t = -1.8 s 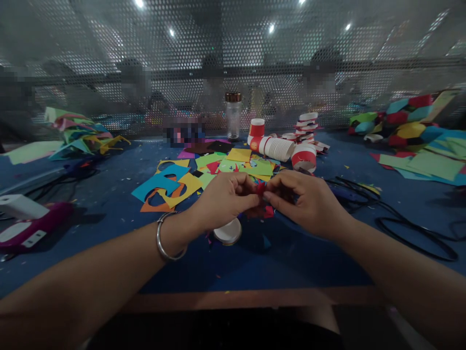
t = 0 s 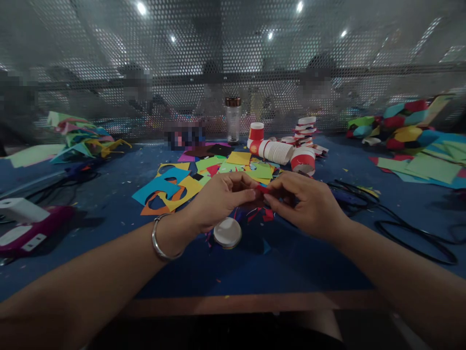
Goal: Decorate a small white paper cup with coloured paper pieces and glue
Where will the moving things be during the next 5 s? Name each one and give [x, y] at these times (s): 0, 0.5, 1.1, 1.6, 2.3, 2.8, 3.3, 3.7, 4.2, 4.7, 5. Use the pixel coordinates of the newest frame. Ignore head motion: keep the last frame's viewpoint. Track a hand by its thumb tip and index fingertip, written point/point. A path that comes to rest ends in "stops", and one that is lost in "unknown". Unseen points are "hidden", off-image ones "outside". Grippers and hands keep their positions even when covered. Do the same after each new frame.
small red paper piece: [261, 192] [261, 193] [265, 192] [264, 187] [263, 188] [263, 193] [264, 199] [252, 186] [245, 175] [241, 173] [239, 172]
dark-handled scissors: hidden hidden [288, 217] [288, 217] [288, 217] [288, 217] [288, 217] [288, 217] [277, 207] [278, 202] [280, 199]
left hand: [264, 195]/[260, 194] [265, 197]/[260, 192] [264, 194]/[259, 194] [265, 192]/[256, 186] [270, 192]/[264, 181] [262, 197]/[268, 188] [268, 201]/[263, 199] [251, 184]/[247, 181] [245, 176]/[247, 174] [239, 175]/[241, 172] [234, 176]/[240, 172]
right hand: [266, 196]/[270, 201] [268, 194]/[267, 198] [269, 193]/[270, 196] [267, 191]/[271, 194] [266, 191]/[269, 192] [265, 198]/[270, 200] [264, 200]/[269, 203] [273, 204]/[276, 206] [276, 208]/[277, 209] [278, 201]/[282, 205] [279, 193]/[280, 198]

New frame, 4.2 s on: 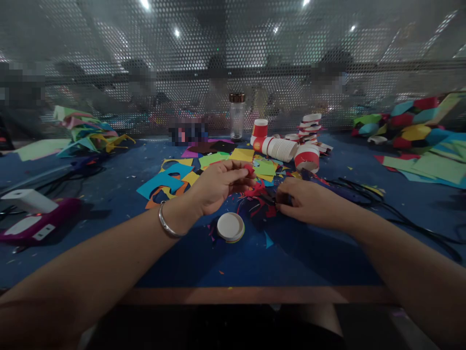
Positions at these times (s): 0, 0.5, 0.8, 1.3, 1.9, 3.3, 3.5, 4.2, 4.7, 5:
dark-handled scissors: [281, 203] [282, 197] [285, 193] [284, 195] [283, 194] [284, 194] [284, 194] [285, 188] [281, 179] [278, 179]
left hand: [248, 172]/[251, 170] [243, 171]/[245, 168] [238, 172]/[244, 167] [241, 174]/[247, 168] [244, 175]/[248, 170] [245, 175]/[248, 170] [244, 175]/[248, 170] [257, 177]/[246, 160] [256, 175]/[241, 162] [261, 176]/[242, 167]
right hand: [279, 204]/[280, 206] [282, 198]/[286, 201] [284, 189]/[284, 194] [282, 195]/[287, 197] [282, 194]/[281, 195] [281, 195]/[285, 195] [281, 195]/[285, 195] [278, 188]/[282, 191] [275, 174]/[274, 192] [274, 175]/[274, 193]

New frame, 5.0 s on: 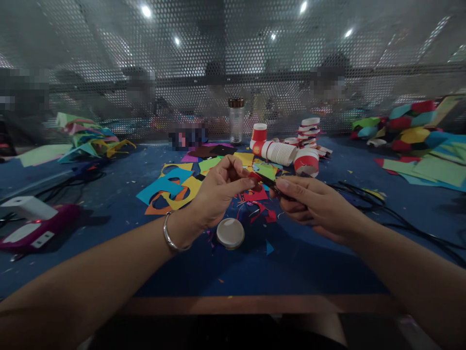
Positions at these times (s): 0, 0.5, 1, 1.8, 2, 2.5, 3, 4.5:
small red paper piece: [254, 178] [255, 178] [256, 179] [259, 184] [257, 182] [263, 191] [267, 195] [254, 172]
dark-handled scissors: [276, 188] [276, 187] [276, 187] [274, 189] [276, 180] [279, 182] [286, 184] [281, 185]
left hand: [261, 182]/[241, 173] [261, 184]/[239, 173] [263, 184]/[237, 177] [263, 190]/[237, 180] [260, 187]/[237, 176] [269, 197]/[250, 179] [268, 203]/[275, 188] [258, 175]/[252, 174]
right hand: [273, 181]/[274, 198] [273, 181]/[277, 199] [271, 183]/[275, 200] [267, 183]/[277, 199] [271, 177]/[281, 191] [262, 193]/[272, 194] [272, 196]/[278, 197] [280, 176]/[274, 199]

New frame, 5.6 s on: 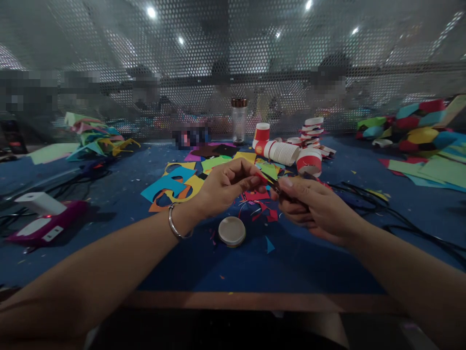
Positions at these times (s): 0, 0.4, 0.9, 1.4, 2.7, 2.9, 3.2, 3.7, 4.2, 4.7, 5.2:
small red paper piece: [261, 178] [262, 180] [262, 182] hidden [266, 190] [268, 187] [268, 185] [263, 179] [263, 181] [266, 182] [266, 185]
dark-handled scissors: [277, 185] [276, 184] [275, 184] [281, 173] [283, 180] [284, 179] [287, 179] [280, 176] [275, 181] stops
left hand: [268, 180]/[260, 179] [271, 180]/[261, 180] [270, 183]/[259, 183] [264, 182]/[270, 183] [271, 195]/[262, 189] [271, 194]/[261, 188] [272, 189]/[263, 187] [266, 181]/[256, 177] [266, 186]/[256, 180] [266, 185]/[257, 181] [271, 185]/[259, 182]
right hand: [278, 179]/[278, 201] [277, 180]/[283, 201] [275, 180]/[287, 201] [278, 170]/[284, 191] [268, 187]/[275, 194] [270, 186]/[276, 192] [272, 185]/[278, 189] [279, 174]/[283, 195] [271, 184]/[278, 202] [272, 185]/[285, 204] [274, 185]/[283, 204]

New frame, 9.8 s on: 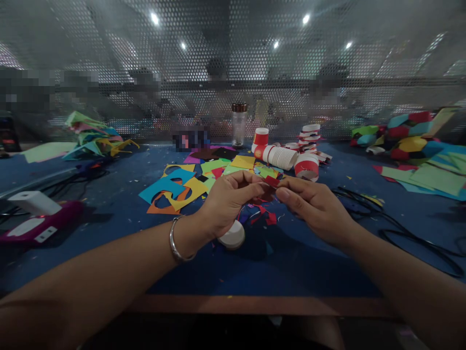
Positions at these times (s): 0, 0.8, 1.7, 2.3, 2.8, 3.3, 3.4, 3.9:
small red paper piece: [269, 185] [271, 185] [262, 181] [263, 205] [269, 220] stops
dark-handled scissors: [280, 182] [281, 183] [279, 178] [284, 182] [285, 200] stops
left hand: [274, 187]/[261, 185] [276, 187]/[260, 187] [263, 182]/[251, 187] [260, 210]/[263, 206] [262, 222]/[272, 225] [263, 219]/[267, 224] [266, 224]/[271, 227] [265, 225]/[268, 223]
right hand: [274, 189]/[285, 208] [276, 187]/[293, 209] [281, 179]/[287, 200] [272, 182]/[287, 198] [275, 202]/[289, 209] [277, 204]/[287, 208] stops

